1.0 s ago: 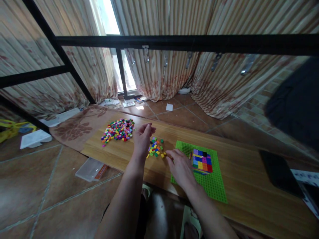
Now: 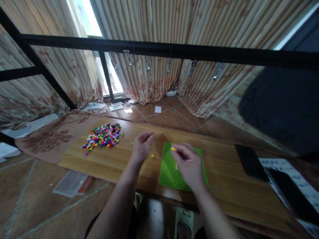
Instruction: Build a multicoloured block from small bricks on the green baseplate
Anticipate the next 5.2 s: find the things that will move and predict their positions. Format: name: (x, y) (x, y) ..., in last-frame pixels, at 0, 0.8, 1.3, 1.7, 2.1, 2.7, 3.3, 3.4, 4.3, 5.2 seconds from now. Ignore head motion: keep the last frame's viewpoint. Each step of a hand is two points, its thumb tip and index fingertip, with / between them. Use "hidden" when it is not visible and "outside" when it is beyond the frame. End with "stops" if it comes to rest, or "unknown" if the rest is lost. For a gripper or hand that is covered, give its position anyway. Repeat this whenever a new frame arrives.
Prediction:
small yellow brick: (173, 149) (195, 150) (194, 151) (193, 152) (193, 154) stops
left hand: (156, 137)/(155, 135) (189, 146)/(190, 143) (191, 150)/(192, 144) (192, 150)/(191, 144) (192, 151)/(191, 143) (191, 151)/(190, 142) (156, 130)/(158, 129) (149, 128)/(151, 127) (136, 129)/(138, 129) (162, 139)/(161, 144)
right hand: (174, 151)/(172, 147) (197, 150)/(194, 149) (194, 152)/(193, 149) (194, 154)/(192, 145) (194, 153)/(192, 143) (194, 154)/(193, 142) (195, 148)/(193, 143) (181, 153)/(177, 148) (147, 157)/(143, 157) (183, 150)/(181, 147)

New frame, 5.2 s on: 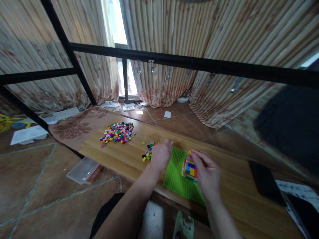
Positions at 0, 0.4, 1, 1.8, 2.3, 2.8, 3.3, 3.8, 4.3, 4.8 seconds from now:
small yellow brick: (190, 152) (214, 164) (203, 162) stops
left hand: (173, 143)/(171, 147) (186, 148)/(188, 151) (199, 156)/(202, 154) (201, 162)/(202, 156) (201, 162)/(203, 157) (198, 154)/(198, 148) (159, 137)/(159, 134) (145, 155)/(146, 153) (146, 151)/(148, 151) (178, 163)/(179, 158)
right hand: (194, 155)/(191, 152) (212, 164)/(213, 159) (205, 165)/(202, 161) (205, 161)/(204, 159) (203, 161)/(204, 158) (211, 158)/(209, 158) (215, 154)/(214, 154) (206, 154)/(203, 152) (203, 155)/(200, 153) (174, 162)/(173, 157)

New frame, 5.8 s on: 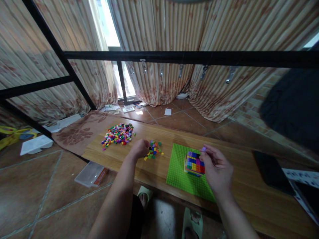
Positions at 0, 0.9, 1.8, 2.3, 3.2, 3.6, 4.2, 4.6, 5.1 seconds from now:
small light purple brick: (204, 149) (161, 165) (191, 154) (205, 162) (203, 160) stops
left hand: (146, 151)/(149, 149) (153, 149)/(154, 149) (163, 143)/(164, 145) (193, 155)/(197, 150) (200, 157)/(202, 152) (200, 156)/(203, 152) (202, 157)/(204, 153) (202, 157)/(205, 157) (201, 158)/(205, 155)
right hand: (202, 152)/(203, 146) (161, 167)/(157, 165) (192, 156)/(188, 152) (207, 162)/(205, 163) (205, 160)/(203, 159) (209, 155)/(205, 157) (204, 156)/(202, 157) stops

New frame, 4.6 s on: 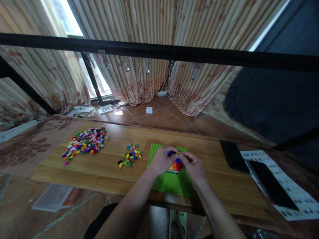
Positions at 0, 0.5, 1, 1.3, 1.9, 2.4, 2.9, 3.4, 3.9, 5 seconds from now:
small light purple brick: hidden hidden hidden hidden hidden hidden hidden (167, 149) (164, 152) (156, 154)
left hand: (178, 155)/(181, 154) (177, 156)/(181, 153) (129, 145)/(131, 140) (129, 146)/(131, 142) (130, 152)/(133, 152) (134, 156)/(135, 155) (137, 150)/(137, 151) (166, 153)/(171, 148) (164, 156)/(168, 151) (156, 154)/(157, 151)
right hand: (180, 154)/(178, 154) (180, 154)/(179, 155) (191, 149)/(188, 151) (190, 149)/(187, 151) (186, 150)/(185, 150) (184, 151)/(184, 150) (185, 150)/(184, 149) (171, 155)/(170, 151) (171, 155)/(169, 155) (157, 157)/(153, 154)

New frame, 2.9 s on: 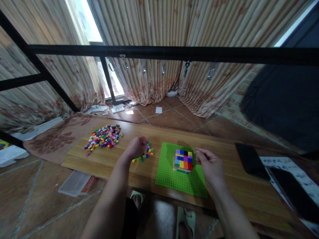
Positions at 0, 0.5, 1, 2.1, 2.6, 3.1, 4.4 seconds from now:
small light purple brick: hidden (181, 147) (178, 149) (168, 151) (195, 157) (191, 158) (191, 157)
left hand: (148, 147)/(149, 147) (179, 151)/(183, 145) (177, 153)/(181, 149) (169, 151)/(169, 148) (180, 148)/(182, 146) (186, 150)/(189, 148) (190, 156)/(188, 149)
right hand: (197, 150)/(195, 149) (183, 153)/(182, 149) (183, 153)/(181, 153) (169, 154)/(165, 151) (195, 157)/(193, 157) (192, 159)/(191, 159) (191, 155)/(192, 157)

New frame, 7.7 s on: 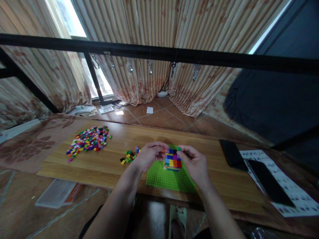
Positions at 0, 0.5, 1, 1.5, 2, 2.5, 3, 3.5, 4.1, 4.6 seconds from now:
small green brick: (178, 149) (176, 152) (174, 154) (173, 153) (175, 151) (175, 150) (175, 151) hidden hidden hidden
left hand: (165, 149)/(168, 149) (166, 148)/(164, 154) (171, 151)/(169, 153) (172, 152)/(170, 152) (172, 154)/(169, 153) (172, 152)/(170, 154) (172, 153)/(170, 155) (169, 149)/(170, 153) (170, 150)/(170, 154) (162, 144)/(164, 141)
right hand: (178, 153)/(177, 149) (177, 154)/(175, 153) (178, 155)/(175, 153) (178, 155)/(173, 154) (179, 152)/(177, 150) (177, 151)/(177, 149) (176, 151)/(176, 149) (177, 147)/(175, 147) (174, 148)/(171, 150) (188, 143)/(185, 143)

